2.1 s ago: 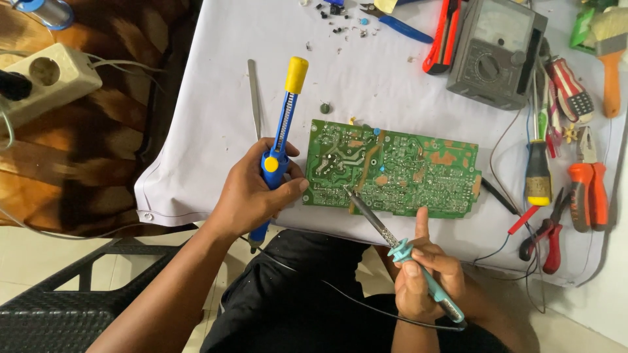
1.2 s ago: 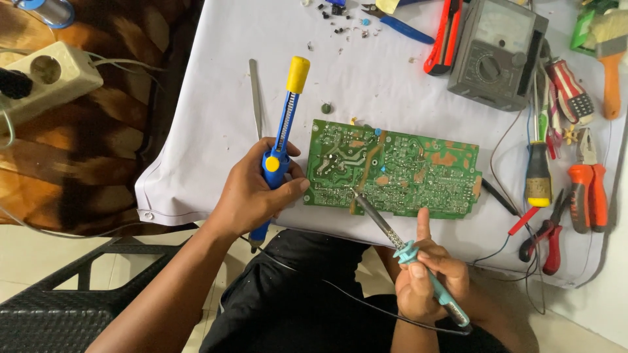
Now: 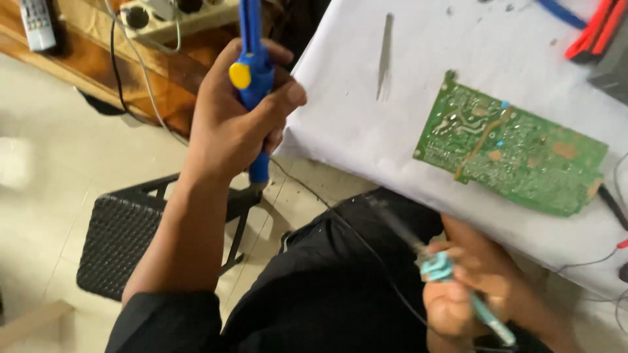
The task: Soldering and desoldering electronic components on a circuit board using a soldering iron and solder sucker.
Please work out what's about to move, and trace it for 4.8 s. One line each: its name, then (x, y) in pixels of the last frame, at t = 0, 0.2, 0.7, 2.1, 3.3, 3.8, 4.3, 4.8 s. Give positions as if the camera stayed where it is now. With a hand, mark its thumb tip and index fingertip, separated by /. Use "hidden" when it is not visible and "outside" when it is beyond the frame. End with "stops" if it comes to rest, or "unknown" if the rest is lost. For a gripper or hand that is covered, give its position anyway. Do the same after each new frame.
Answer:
blue and yellow solder sucker: (253, 74) (294, 79) (368, 106) (382, 114) stops
teal-handled soldering iron: (437, 266) (504, 255) (507, 229) (493, 224) (499, 228) (495, 230) (492, 230) (508, 234)
left hand: (295, 87)/(281, 65) (333, 99)/(320, 83) (394, 126)/(383, 107) (413, 149)/(392, 113) stops
right hand: (454, 285)/(457, 275) (517, 278)/(525, 276) (519, 241)/(522, 243) (507, 237)/(511, 238) (511, 242)/(516, 243) (510, 241)/(511, 244) (507, 240)/(510, 244) (524, 246)/(526, 249)

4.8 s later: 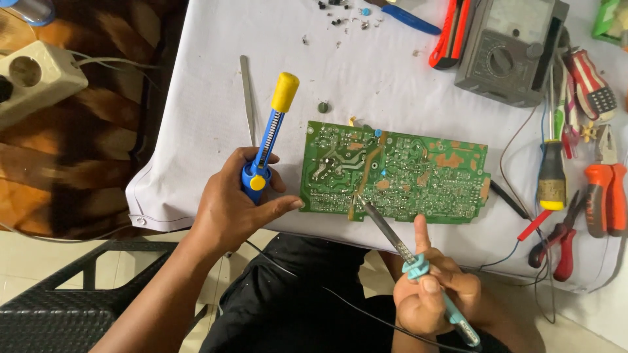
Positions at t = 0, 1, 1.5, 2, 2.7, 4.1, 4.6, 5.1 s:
blue and yellow solder sucker: (257, 174) (244, 172) (284, 186) stops
teal-handled soldering iron: (416, 268) (430, 292) (434, 316) (403, 299) (391, 309) (397, 326) (384, 317) (380, 321)
left hand: (299, 202)/(274, 164) (248, 211)/(219, 139) (266, 227)/(264, 176) (265, 289)/(256, 289) (250, 261)/(268, 248) (278, 307)/(313, 315) (256, 288)/(302, 304) (269, 299)/(256, 290)
right hand: (432, 280)/(435, 282) (452, 299)/(442, 313) (454, 331)/(450, 339) (426, 302)/(413, 323) (415, 314)/(405, 337) (414, 341)/(414, 331) (394, 343)/(408, 327) (382, 348)/(402, 336)

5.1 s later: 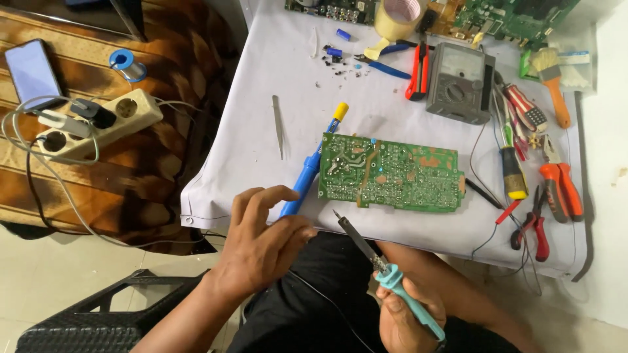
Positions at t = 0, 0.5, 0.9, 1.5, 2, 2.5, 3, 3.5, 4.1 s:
teal-handled soldering iron: (389, 277) (398, 266) (386, 283) (374, 289) (373, 289) (376, 301) (415, 270) (412, 272) (422, 275)
left hand: (307, 230)/(297, 227) (312, 243)/(285, 234) (298, 227)/(330, 225) (279, 211)/(317, 208) (313, 215)/(286, 219) (255, 184)/(249, 176) (330, 244)/(305, 234) (356, 240)/(363, 220) (350, 239)/(318, 235)
right hand: (393, 301)/(407, 283) (394, 275)/(395, 279) (387, 300)/(396, 291) (372, 306)/(381, 303) (373, 304)/(375, 308) (377, 311)/(389, 309) (436, 279)/(423, 295) (434, 279)/(421, 296) (442, 279)/(435, 293)

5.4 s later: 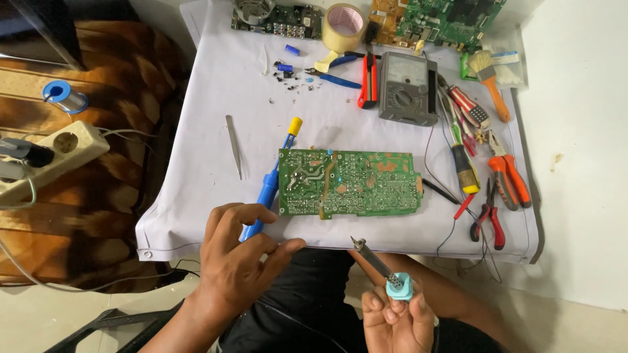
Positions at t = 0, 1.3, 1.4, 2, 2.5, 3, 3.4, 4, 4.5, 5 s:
teal-handled soldering iron: (399, 286) (390, 283) (371, 277) (272, 216) (282, 229) (285, 239) (302, 268) (310, 277) (307, 274) (305, 275)
red and black utility knife: (369, 80) (369, 80) (369, 80) (369, 80) (371, 86) (450, 189) (412, 280) (409, 281) (404, 274) (418, 273)
left hand: (298, 240)/(267, 254) (331, 278)/(308, 275) (343, 298)/(340, 287) (272, 238)/(277, 224) (275, 241)/(277, 243) (285, 255)/(272, 248) (297, 282)/(291, 278) (305, 290)/(297, 284) (302, 287)/(293, 278) (300, 289)/(289, 279)
right hand: (418, 296)/(411, 292) (387, 315)/(398, 298) (361, 307)/(370, 294) (364, 133)/(368, 113) (361, 101)/(378, 99) (443, 196)/(433, 165) (407, 285)/(405, 255) (393, 279)/(407, 257) (392, 273)/(404, 251) (405, 276)/(418, 256)

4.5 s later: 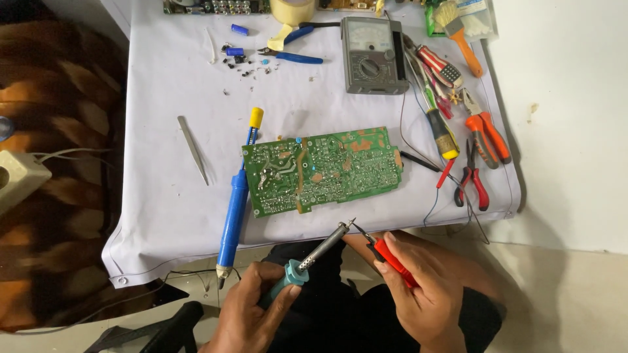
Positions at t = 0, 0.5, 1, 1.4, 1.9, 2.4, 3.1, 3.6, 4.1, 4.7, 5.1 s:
red and black utility knife: (392, 262) (404, 258) (392, 262) (393, 260) (411, 258) (397, 266) (393, 267) (391, 271) (395, 265) (387, 261) (388, 259)
right hand: (380, 261)/(390, 238) (394, 262)/(404, 240) (383, 264)/(392, 241) (385, 262)/(392, 238) (404, 262)/(414, 236) (398, 277)/(403, 245) (395, 278)/(399, 243) (397, 279)/(398, 241) (394, 274)/(399, 245) (392, 271)/(396, 252) (391, 267)/(395, 251)

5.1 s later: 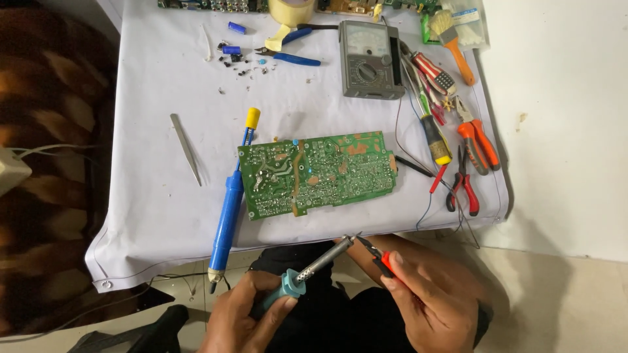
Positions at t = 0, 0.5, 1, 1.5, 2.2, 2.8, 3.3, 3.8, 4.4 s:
teal-handled soldering iron: (293, 283) (296, 286) (297, 286) (298, 288) (278, 265) (303, 261) (365, 254) (440, 246) (432, 239)
red and black utility knife: (391, 265) (406, 262) (403, 265) (393, 261) (445, 194) (414, 158) stops
left hand: (292, 299)/(279, 291) (291, 297)/(287, 295) (290, 296)/(291, 298) (289, 296)/(294, 300) (273, 286)/(276, 269) (295, 286)/(297, 267) (354, 291)/(339, 282) outside (288, 230)/(266, 247)
right hand: (391, 272)/(395, 257) (400, 268)/(404, 250) (397, 271)/(405, 253) (392, 272)/(400, 252) (434, 207)/(451, 172) (399, 250)/(409, 241) (358, 283)/(355, 259) (457, 274)/(453, 252) (433, 260)/(442, 245)

